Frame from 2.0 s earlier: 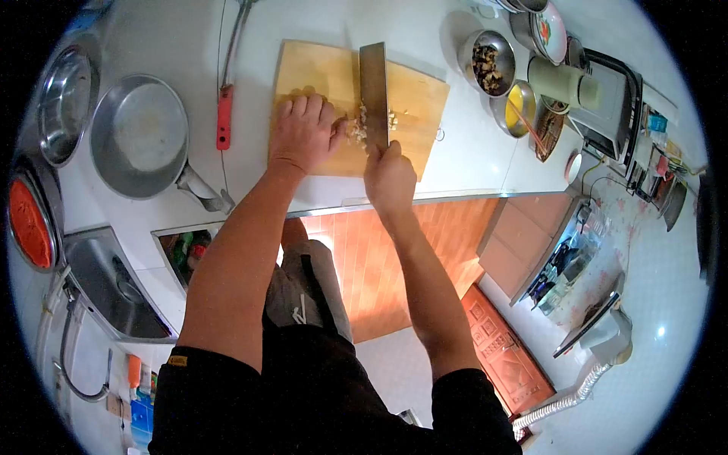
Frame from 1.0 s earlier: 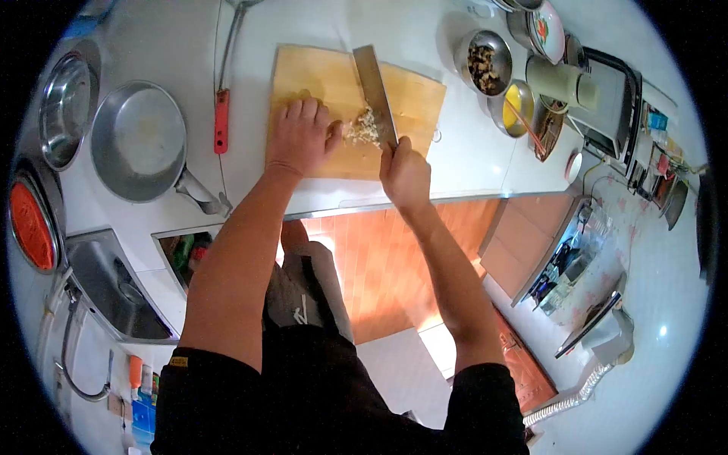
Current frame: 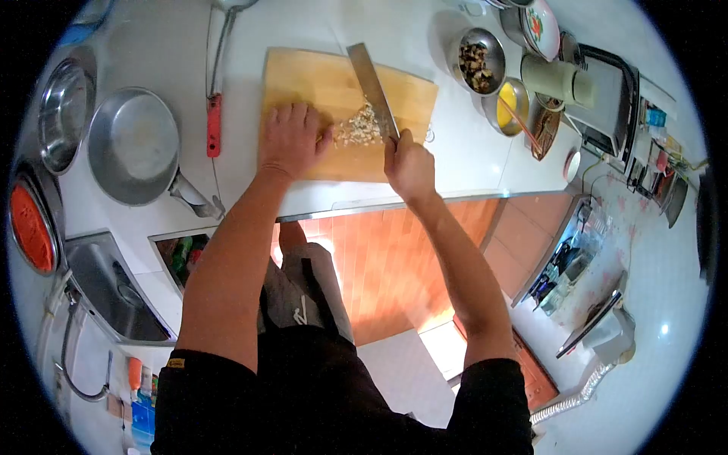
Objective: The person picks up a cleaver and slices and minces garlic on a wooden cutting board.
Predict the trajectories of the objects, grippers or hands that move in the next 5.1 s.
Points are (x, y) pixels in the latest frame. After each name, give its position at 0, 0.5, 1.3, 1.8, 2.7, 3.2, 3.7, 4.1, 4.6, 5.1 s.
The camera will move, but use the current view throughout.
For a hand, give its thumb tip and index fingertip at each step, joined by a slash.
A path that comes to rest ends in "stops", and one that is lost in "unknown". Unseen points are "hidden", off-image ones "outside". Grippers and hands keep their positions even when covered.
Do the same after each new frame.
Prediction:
steel cleaver: (378, 102) (382, 98) (384, 106) (373, 113) (369, 116) (365, 116) (367, 116) (364, 120) (359, 120) (359, 124)
right hand: (386, 140)/(399, 145) (392, 137)/(404, 140) (412, 137)/(422, 140) (398, 149)/(409, 153) (384, 151)/(396, 158) stops

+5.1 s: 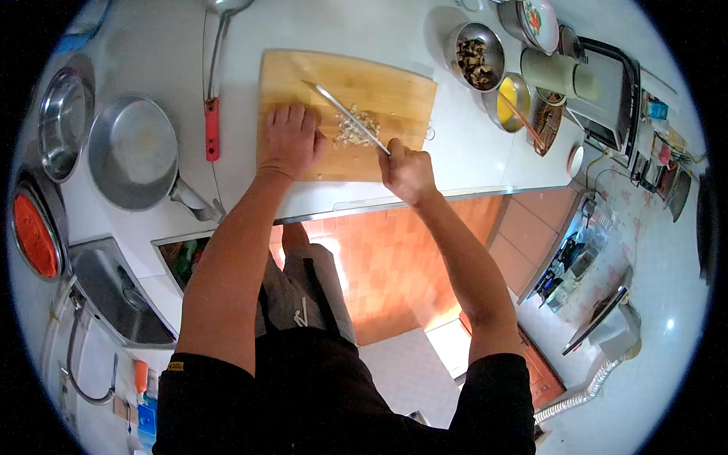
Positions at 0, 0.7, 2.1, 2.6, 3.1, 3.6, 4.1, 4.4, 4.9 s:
steel cleaver: (357, 124) (383, 117) (343, 126) (343, 128) (346, 127) (346, 126) (350, 127) (358, 130) (350, 117)
left hand: (318, 134)/(309, 122) (316, 183)/(308, 166) (304, 130)/(295, 124) stops
right hand: (382, 150)/(394, 156) (397, 160)/(410, 165) (391, 153)/(394, 147) (396, 152)/(398, 142) (386, 156)/(395, 155) (391, 150)/(397, 145) (396, 143)/(405, 136) stops

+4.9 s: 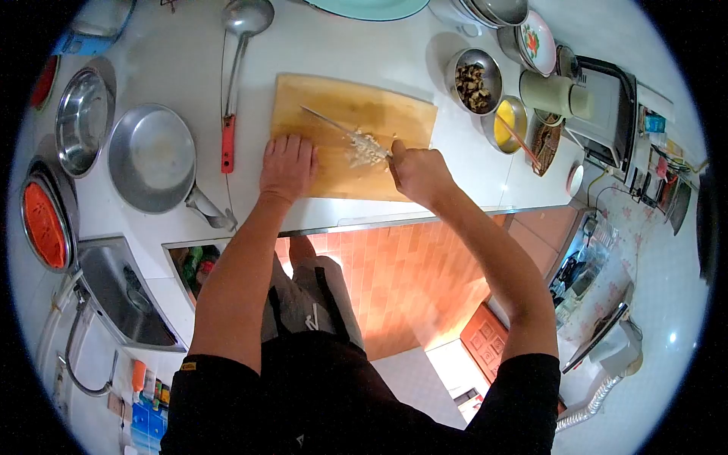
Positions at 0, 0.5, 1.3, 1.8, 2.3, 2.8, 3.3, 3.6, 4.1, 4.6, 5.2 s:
steel cleaver: (356, 139) (366, 133) (378, 128) (382, 137) (398, 137) (396, 137) (388, 140) (387, 142) (384, 149) (380, 149) (379, 146)
right hand: (399, 163)/(402, 157) (389, 167)/(398, 168) (384, 165)/(394, 169) (385, 174)/(394, 182) (393, 170)/(399, 178) (388, 171)/(395, 181) (377, 175)/(385, 184) (375, 176)/(382, 186) (368, 177)/(373, 189) (358, 177)/(364, 188) (357, 172)/(368, 174)

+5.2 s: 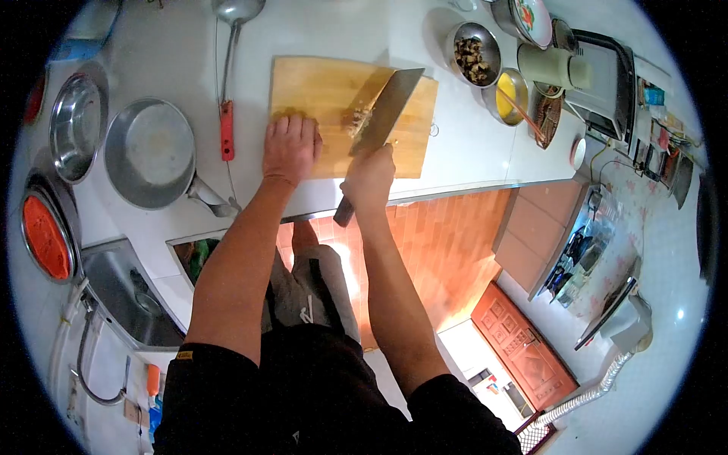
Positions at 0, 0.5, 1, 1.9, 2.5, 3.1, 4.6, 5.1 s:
steel cleaver: (382, 121) (375, 115) (370, 117) (365, 114) (371, 113) (374, 111) (374, 116) (379, 109)
right hand: (361, 148)/(373, 150) (358, 149)/(368, 154) (355, 155)/(366, 159) (350, 154)/(361, 156) (366, 155)/(377, 156) (383, 151)/(392, 152) (382, 154)/(390, 153) (393, 150)/(402, 150)

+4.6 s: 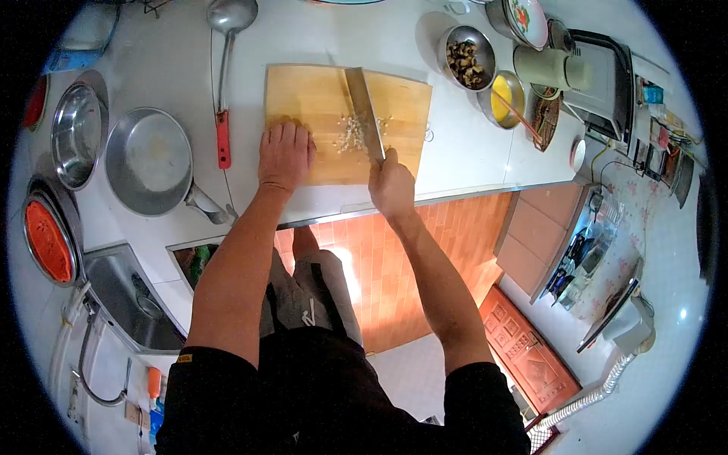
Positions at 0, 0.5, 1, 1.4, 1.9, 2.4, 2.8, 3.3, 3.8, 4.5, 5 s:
steel cleaver: (367, 123) (372, 116) (375, 118) (382, 111) (384, 121) (384, 120) (388, 115) (379, 122) (371, 121) (366, 123) (358, 123)
right hand: (375, 160)/(384, 159) (386, 156)/(395, 156) (388, 156)/(399, 157) (399, 146)/(411, 146) (393, 156)/(404, 157) (398, 156)/(409, 156) (403, 147)/(414, 148) (382, 161)/(393, 164) (366, 161)/(377, 164) (355, 159)/(365, 163) (346, 155)/(357, 163)

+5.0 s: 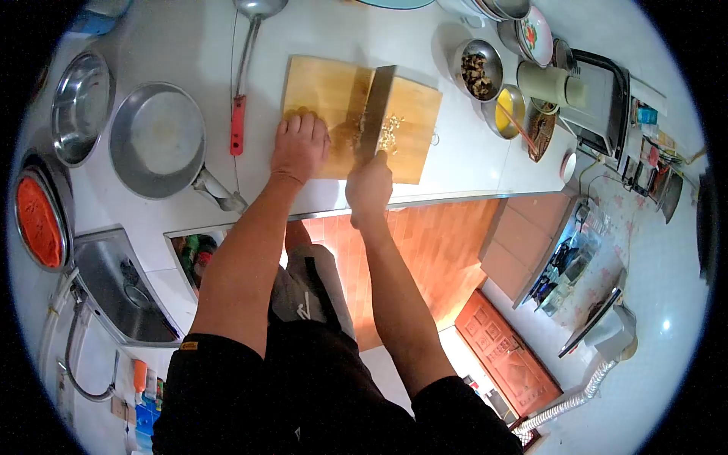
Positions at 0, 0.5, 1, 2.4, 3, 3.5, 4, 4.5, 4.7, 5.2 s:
steel cleaver: (374, 122) (376, 121) (374, 120) (390, 122) (382, 121) (374, 122) (382, 120) (387, 120) (386, 122) (398, 122)
right hand: (360, 152)/(369, 160) (358, 155)/(367, 162) (359, 152)/(367, 157) (379, 161)/(388, 163) (373, 159)/(382, 162) (364, 159)/(373, 162) (374, 159)/(383, 164) (387, 158)/(396, 162) (387, 160)/(397, 166) (404, 158)/(412, 160)

